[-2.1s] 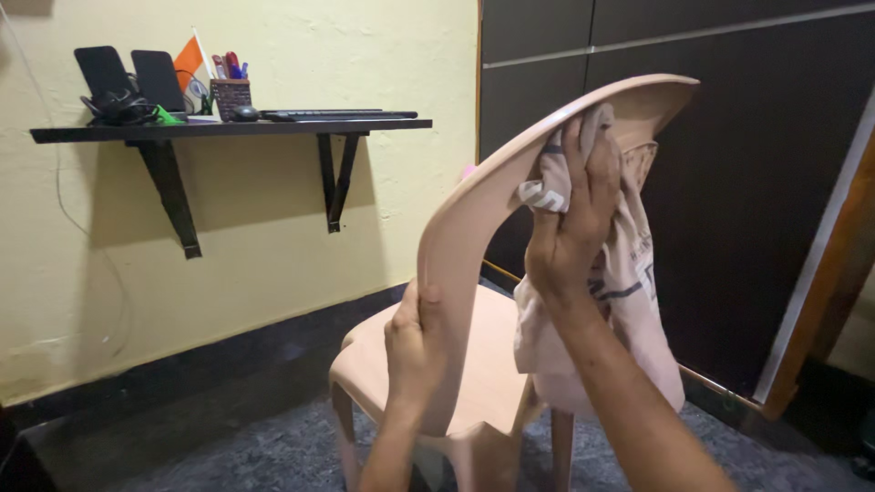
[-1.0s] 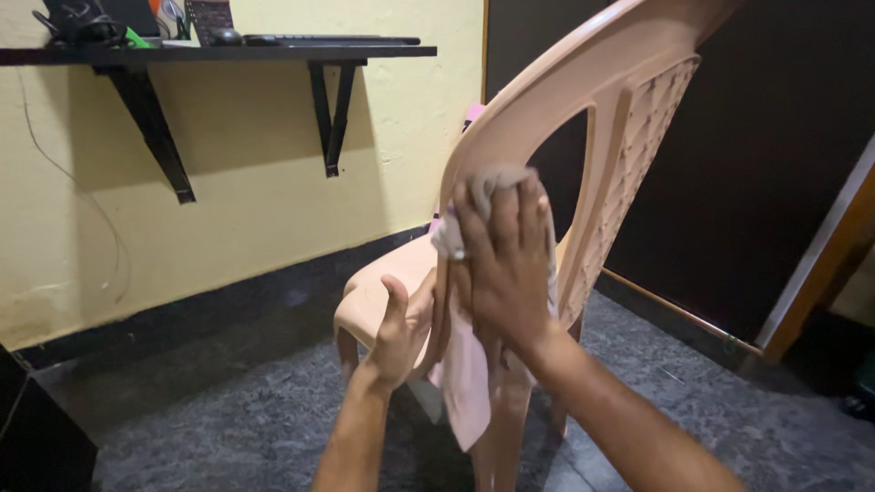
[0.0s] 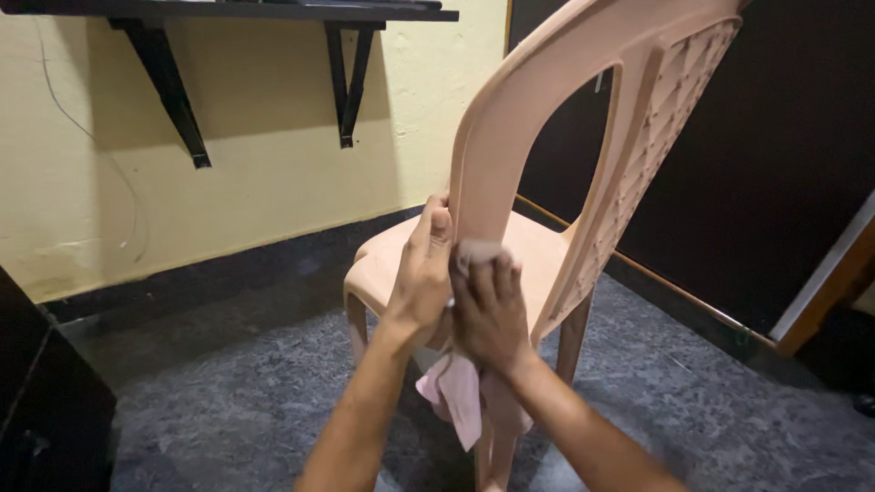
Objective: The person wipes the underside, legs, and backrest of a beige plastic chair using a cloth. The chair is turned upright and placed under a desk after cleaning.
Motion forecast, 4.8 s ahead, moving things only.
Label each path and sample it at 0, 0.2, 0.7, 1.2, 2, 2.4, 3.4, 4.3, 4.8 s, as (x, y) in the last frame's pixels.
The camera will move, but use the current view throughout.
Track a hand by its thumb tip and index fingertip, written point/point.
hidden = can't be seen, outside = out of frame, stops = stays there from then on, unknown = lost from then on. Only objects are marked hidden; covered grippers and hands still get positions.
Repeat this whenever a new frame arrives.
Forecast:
beige plastic chair: (537, 253) (532, 261) (531, 251) (523, 245) (506, 259) (513, 218) (506, 212) (440, 204) (399, 210)
pale pink printed cloth: (469, 348) (461, 383) (557, 300) (565, 260) (603, 240) (522, 318) (620, 172) (628, 155) (608, 182)
left hand: (438, 209)/(469, 194) (454, 209)/(471, 206) (494, 259)/(434, 183) (489, 265)/(432, 205) (460, 279)/(379, 203) (386, 276)/(350, 210) (431, 215)/(447, 237) (349, 201)/(370, 221) (292, 205)/(320, 206)
right hand: (457, 303)/(457, 266) (458, 370)/(445, 335) (578, 258)/(623, 213) (566, 209)/(627, 171) (545, 170)/(622, 101) (509, 284)/(547, 235) (616, 71)/(644, 5) (554, 49)/outside (603, 83)/(624, 32)

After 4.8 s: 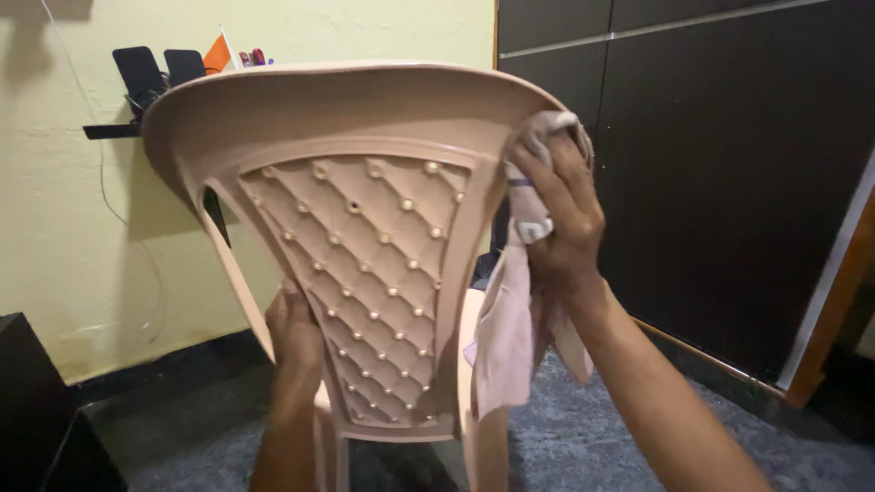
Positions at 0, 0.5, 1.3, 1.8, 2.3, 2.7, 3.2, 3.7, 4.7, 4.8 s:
beige plastic chair: (383, 280) (381, 267) (381, 276) (349, 282) (352, 290) (351, 294) (351, 303) (343, 302) (350, 312) (354, 309)
pale pink printed cloth: (526, 260) (513, 261) (551, 307) (443, 260) (448, 412) (474, 318) (443, 432) (394, 334) (413, 475) (428, 458)
left hand: (289, 281)/(316, 279) (437, 300)/(334, 267) (419, 315)/(348, 244) (382, 326)/(293, 247) (384, 326)/(297, 247) (380, 326)/(294, 248) (372, 327)/(296, 250) (322, 322)/(282, 262) (348, 322)/(285, 262) (369, 319)/(294, 257)
right hand: (514, 182)/(520, 147) (462, 154)/(477, 103) (563, 207)/(552, 196) (437, 224)/(454, 167) (449, 388)/(476, 344) (459, 283)/(495, 231) (447, 416)/(474, 374) (384, 278)/(379, 229) (428, 418)/(421, 394) (459, 377)/(462, 358)

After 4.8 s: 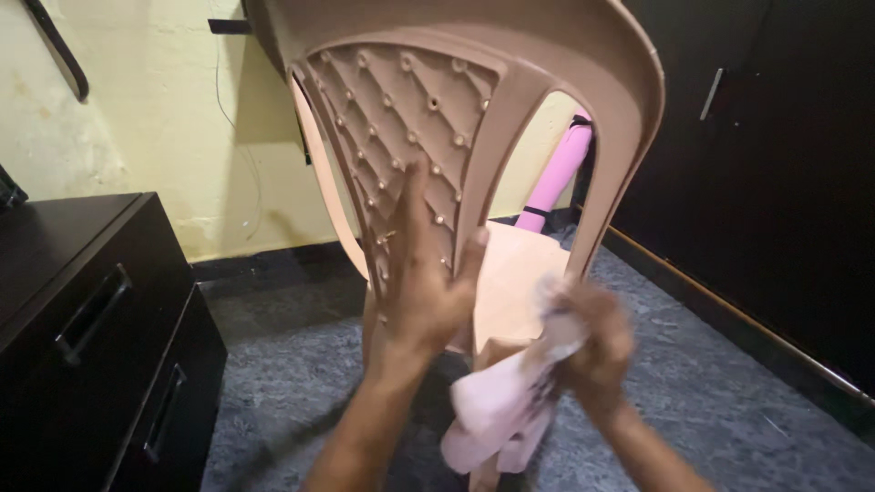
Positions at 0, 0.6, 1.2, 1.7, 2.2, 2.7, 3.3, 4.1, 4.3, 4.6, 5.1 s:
beige plastic chair: (465, 225) (455, 238) (488, 256) (498, 266) (481, 263) (495, 216) (495, 213) (501, 199) (500, 202) (506, 210) (499, 221)
pale pink printed cloth: (513, 383) (584, 263) (522, 333) (469, 350) (515, 263) (396, 225) (509, 167) (490, 162) (492, 176) (465, 225) (495, 245)
left hand: (478, 238)/(414, 165) (625, 96)/(445, 25) (499, 93)/(398, 51) (369, 78)/(409, 56) (343, 38)/(357, 6) (322, 57)/(381, 94) (384, 101)/(393, 54) (369, 111)/(393, 71) (367, 111)/(391, 74) (360, 115)/(384, 67) (367, 100)/(311, 17)
right hand: (552, 314)/(559, 295) (602, 204)/(591, 173) (547, 257)/(528, 254) (484, 286)/(456, 266) (552, 197)/(526, 178) (387, 122)/(363, 68) (578, 6)/outside (495, 3)/outside (496, 26)/outside (449, 151)/(452, 96) (512, 162)/(512, 118)

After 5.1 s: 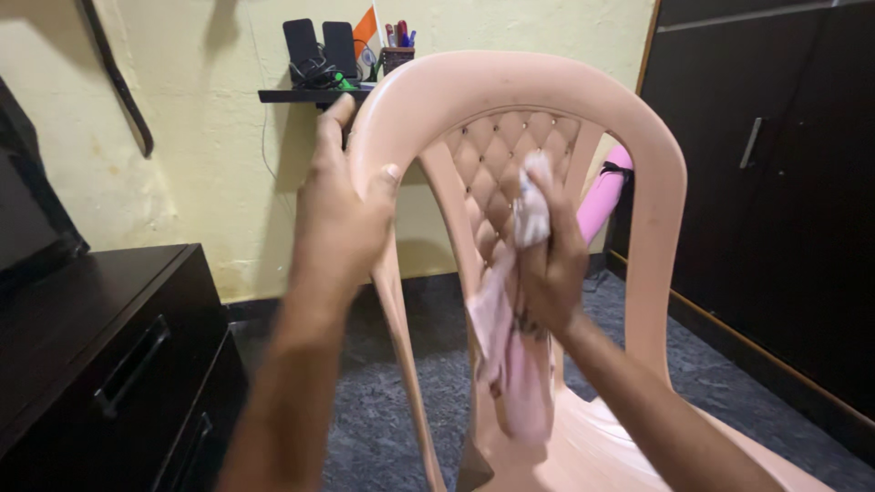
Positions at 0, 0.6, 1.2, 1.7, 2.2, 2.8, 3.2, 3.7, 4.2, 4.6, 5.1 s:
beige plastic chair: (520, 280) (521, 278) (514, 280) (527, 286) (519, 298) (512, 292) (506, 286) stops
pale pink printed cloth: (517, 301) (484, 353) (534, 260) (513, 326) (542, 227) (533, 354) (531, 268) (518, 370) (563, 263) (546, 317) (568, 312)
left hand: (393, 162)/(344, 90) (400, 195)/(355, 110) (390, 184)/(356, 106) (388, 186)/(356, 109) (515, 283)/(489, 219) (457, 283)/(469, 297) (453, 284)/(466, 266) (457, 284)/(479, 290) (475, 286)/(474, 274) stops
right hand: (535, 217)/(534, 175) (467, 305)/(480, 262) (521, 163)/(526, 122) (492, 276)/(506, 237) (547, 216)/(544, 173) (510, 349)/(499, 311) (519, 220)/(505, 181) (486, 365)/(482, 329) (560, 201)/(551, 168) (519, 290)/(531, 250) (561, 288)/(544, 276)

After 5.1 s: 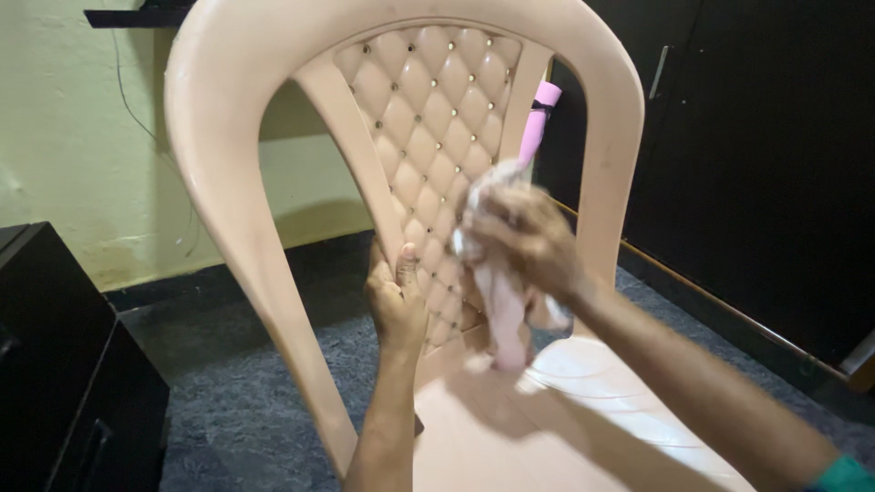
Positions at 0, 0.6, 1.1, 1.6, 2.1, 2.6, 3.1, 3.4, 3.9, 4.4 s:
beige plastic chair: (437, 239) (448, 241) (443, 238) (441, 229) (457, 238) (467, 261) (462, 253) (444, 249) (442, 249) (454, 295)
pale pink printed cloth: (503, 260) (486, 329) (475, 119) (508, 143) (586, 150) (584, 279) (564, 309) (468, 165) (459, 302) (493, 389)
left hand: (408, 244)/(397, 228) (412, 245)/(409, 236) (422, 245)/(410, 225) (422, 249)/(408, 228) (422, 246)/(406, 225) (426, 255)/(402, 232) (419, 256)/(399, 229) (405, 251)/(397, 228) (382, 270)/(395, 237) (419, 296)/(394, 244)
right hand: (493, 235)/(475, 225) (467, 334)/(443, 309) (418, 59)/outside (493, 29)/outside (591, 104)/(608, 51) (591, 269)/(592, 225) (569, 280)/(553, 252) (426, 136)/(428, 71) (418, 310)/(416, 262) (457, 340)/(433, 319)

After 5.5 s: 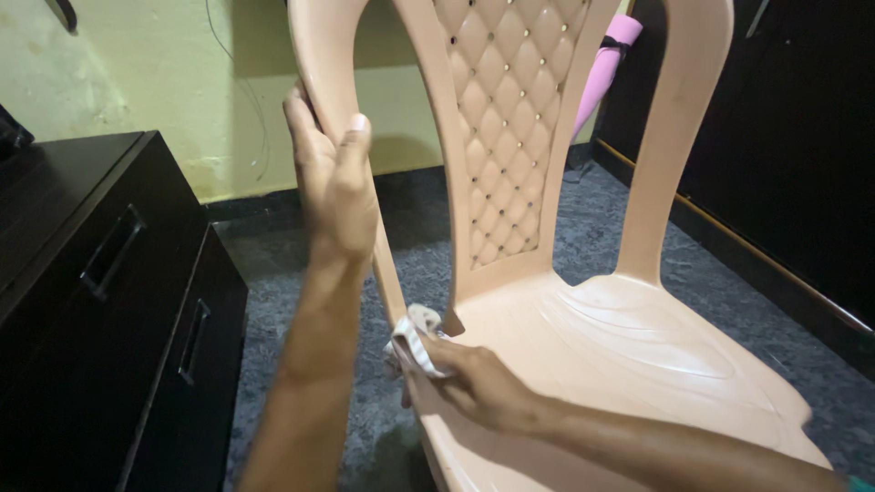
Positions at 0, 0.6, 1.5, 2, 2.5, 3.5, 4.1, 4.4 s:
beige plastic chair: (506, 225) (493, 206) (493, 206) (496, 222) (498, 226) (507, 101) outside outside
pale pink printed cloth: (417, 344) (518, 156) (513, 275) (563, 309) (577, 348) (588, 69) outside outside
left hand: (360, 116)/(326, 66) (353, 148)/(314, 101) (354, 146)/(321, 102) (359, 150)/(326, 109) (354, 147)/(316, 104) outside outside (370, 4)/outside
right hand: (430, 376)/(394, 350) (508, 30)/outside (491, 307)/(474, 268) (492, 356)/(478, 312) (491, 417)/(482, 365) outside outside outside

